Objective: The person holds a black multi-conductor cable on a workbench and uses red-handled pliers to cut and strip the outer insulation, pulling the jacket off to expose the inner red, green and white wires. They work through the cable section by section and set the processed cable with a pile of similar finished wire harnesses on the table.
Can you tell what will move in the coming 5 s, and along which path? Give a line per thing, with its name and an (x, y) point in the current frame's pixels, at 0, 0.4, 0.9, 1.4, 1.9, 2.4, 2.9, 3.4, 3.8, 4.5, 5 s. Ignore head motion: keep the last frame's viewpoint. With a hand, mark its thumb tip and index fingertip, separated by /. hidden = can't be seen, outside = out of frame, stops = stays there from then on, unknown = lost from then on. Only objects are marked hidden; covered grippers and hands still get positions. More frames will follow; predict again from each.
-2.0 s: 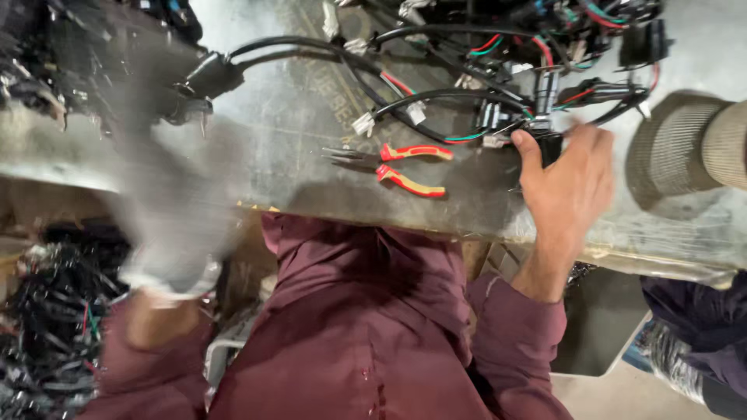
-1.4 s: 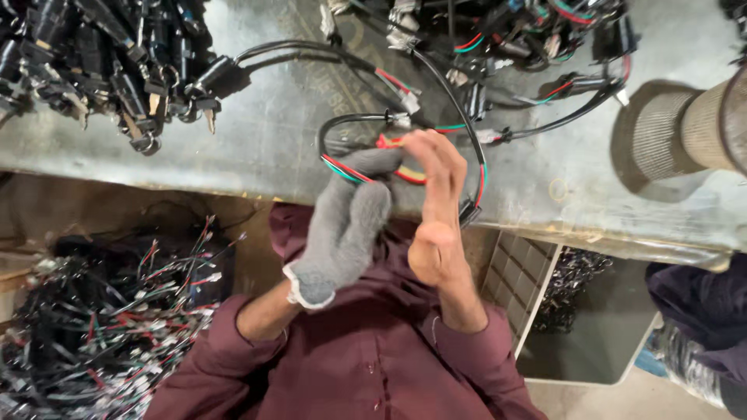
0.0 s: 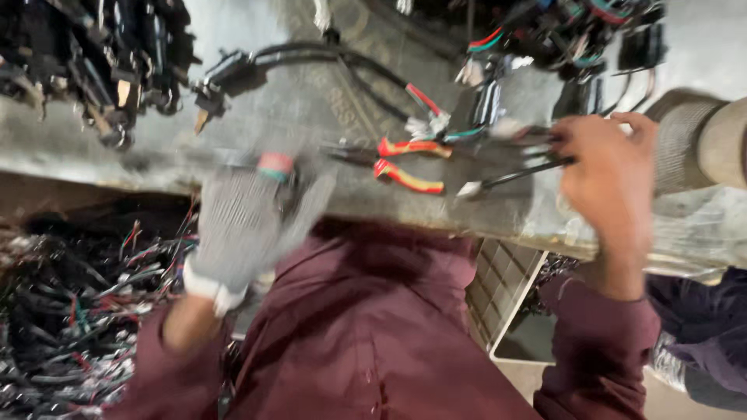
black key switch with cable: (275, 169) (175, 100) outside (17, 18) outside (86, 210) (318, 249) (422, 250) (356, 190) (503, 180) (331, 187)
black key switch with cable: (274, 51) (292, 14) (133, 82) (135, 73) stops
black key switch with cable: (554, 161) (636, 51) hidden hidden hidden hidden hidden hidden hidden hidden hidden
black key switch with cable: (438, 134) (438, 134) (459, 119) (511, 95) (518, 106) hidden hidden hidden hidden hidden hidden
left hand: (328, 188)/(291, 188) (296, 53)/(280, 37) outside (78, 64)/outside (45, 175)/(42, 140) (220, 266)/(167, 216) (328, 307)/(331, 273) (372, 213)/(393, 198) (350, 201)/(369, 186) (412, 214)/(404, 189) (381, 215)/(346, 174)
right hand: (575, 152)/(564, 134) (648, 65)/(665, 46) (361, 97)/(379, 79) (419, 23)/outside outside outside (395, 132)/(381, 117) (391, 263)/(377, 247) (394, 230)/(400, 218) (659, 139)/(622, 148) (386, 213)/(385, 174)

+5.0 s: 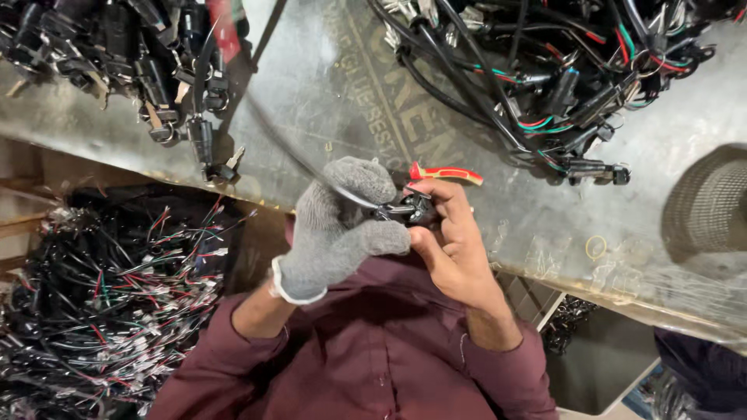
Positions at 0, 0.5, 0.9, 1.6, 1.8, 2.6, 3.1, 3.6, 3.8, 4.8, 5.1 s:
red and yellow pliers: (423, 174) (423, 174) (423, 174) (423, 174) (423, 174) (411, 182) (502, 235) (433, 219) (429, 221) (419, 233) (424, 239)
black key switch with cable: (362, 203) (355, 224) (360, 207) (384, 155) (375, 172) (356, 151) (449, 196) (440, 203) (442, 192) (449, 207) (454, 239)
left hand: (410, 239)/(379, 194) (399, 243)/(391, 211) (403, 239)/(408, 196) (406, 222)/(399, 186) (406, 252)/(423, 204) (360, 188)/(364, 146) (391, 238)/(414, 201) (394, 275)/(400, 198) (405, 255)/(394, 184) (401, 283)/(406, 202) (402, 298)/(420, 220)
right hand: (413, 235)/(415, 194) (416, 231)/(414, 199) (410, 243)/(417, 204) (419, 220)/(406, 203) (411, 226)/(403, 204) (384, 224)/(425, 168) (441, 216)/(441, 211) (398, 208)/(429, 202) (423, 223)/(423, 201) (391, 234)/(410, 218) (390, 237)/(409, 223)

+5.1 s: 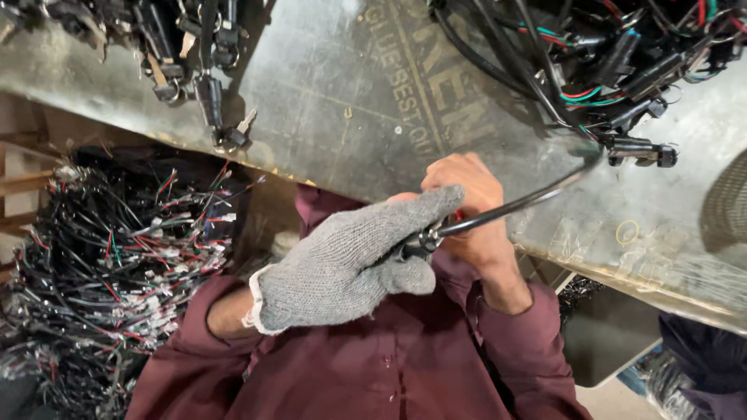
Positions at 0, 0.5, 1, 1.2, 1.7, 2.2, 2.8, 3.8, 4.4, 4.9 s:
red and yellow pliers: (455, 218) (466, 158) (536, 168) stops
black key switch with cable: hidden hidden (708, 57) (676, 106) (656, 137) (730, 183) (397, 228) (641, 109) (390, 181) (406, 173)
left hand: (424, 278)/(450, 196) (219, 110)/(197, 66) (459, 166)/(467, 91) (530, 172)/(546, 74) (611, 94)/(636, 25) (552, 266)/(569, 219) (393, 204)/(401, 159) (464, 187)/(475, 168) (440, 212)/(438, 154) (447, 212)/(460, 159)
right hand: (409, 211)/(431, 198) (425, 170)/(478, 122) (730, 10)/outside outside outside outside (413, 259)/(422, 251) (659, 179)/(637, 121) (454, 207)/(466, 164) (456, 210)/(458, 170)

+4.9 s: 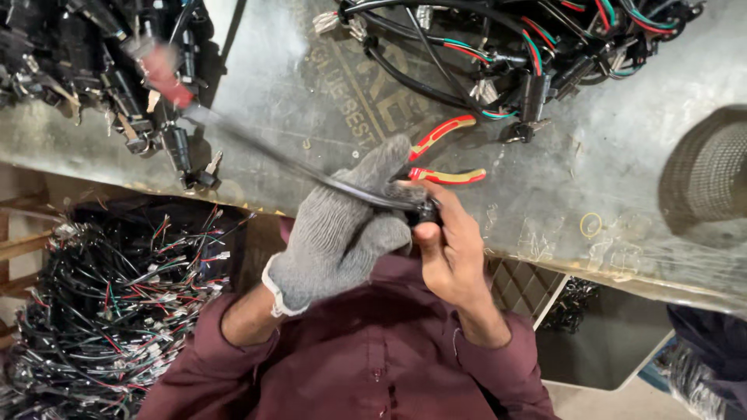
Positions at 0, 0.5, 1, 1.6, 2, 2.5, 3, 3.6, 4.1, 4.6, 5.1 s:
red and yellow pliers: (417, 165) (417, 165) (417, 165) (417, 165) (415, 164) (425, 200) (419, 203) (427, 222) (407, 227) (414, 202) (421, 172)
black key switch with cable: (362, 194) (367, 165) (367, 181) (392, 198) (339, 158) (427, 184) (409, 185) (423, 180) (424, 173) (441, 229) hidden
left hand: (401, 226)/(402, 175) (399, 209)/(385, 137) (405, 238)/(414, 192) (398, 238)/(403, 224) (339, 174)/(347, 144) (369, 230)/(383, 174) (385, 258)/(368, 174) (375, 234)/(375, 180) (374, 229)/(371, 172) (389, 286)/(405, 206) (169, 106)/(60, 31)
right hand: (416, 222)/(416, 184) (407, 219)/(418, 184) (413, 227)/(402, 215) (395, 248)/(380, 207) (389, 213)/(410, 144) (423, 205)/(420, 182) (405, 205)/(414, 185) (418, 220)/(436, 209) (394, 229)/(410, 210) (387, 231)/(403, 213) (446, 127)/(476, 97)

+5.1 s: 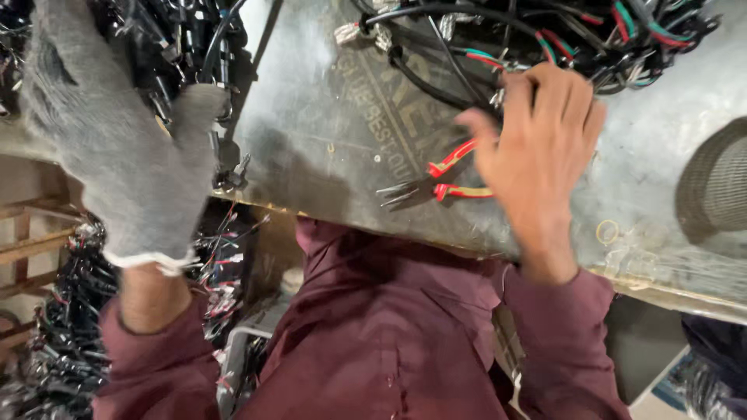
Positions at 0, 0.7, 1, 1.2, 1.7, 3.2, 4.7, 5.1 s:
black key switch with cable: (547, 61) (546, 169) (443, 277) (407, 224) (544, 352) (390, 183) (376, 247) (423, 159)
left hand: (209, 108)/(121, 38) (426, 201)/(438, 189) (360, 212)/(385, 192) (324, 194)/(366, 172) (493, 368)/(506, 349) (429, 227)/(435, 189) (431, 289)/(447, 259) (432, 222)/(445, 181)
right hand: (465, 134)/(495, 105) (530, 187)/(492, 199) (409, 280)/(404, 267) (396, 239)/(411, 241) outside/(664, 340) (445, 216)/(437, 195) (449, 276)/(415, 212) (451, 214)/(450, 189)

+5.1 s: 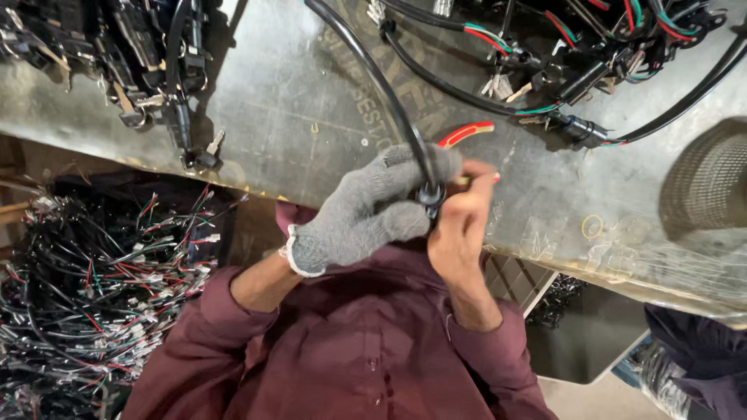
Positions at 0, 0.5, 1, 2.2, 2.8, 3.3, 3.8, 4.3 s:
red and yellow pliers: (453, 142) (438, 177) (456, 212) (449, 234) (439, 227) (442, 166) (482, 162) (482, 162)
black key switch with cable: (414, 146) (422, 160) (448, 187) (468, 191) (469, 206) (294, 157) hidden hidden
black key switch with cable: (648, 127) (648, 127) (648, 127) (648, 127) (648, 127) (648, 127) (650, 133) (477, 210)
left hand: (421, 213)/(436, 170) (395, 208)/(415, 184) (429, 265)/(424, 172) (393, 249)/(409, 187) (420, 277)/(441, 193) (329, 189)/(303, 125) (431, 213)/(451, 156) (449, 256)/(460, 242)
right hand: (438, 203)/(438, 176) (430, 191)/(455, 157) (434, 206)/(438, 174) (431, 225)/(451, 219) (409, 215)/(426, 201) (403, 190)/(446, 153) (614, 158)/(618, 147) (503, 206)/(488, 189)

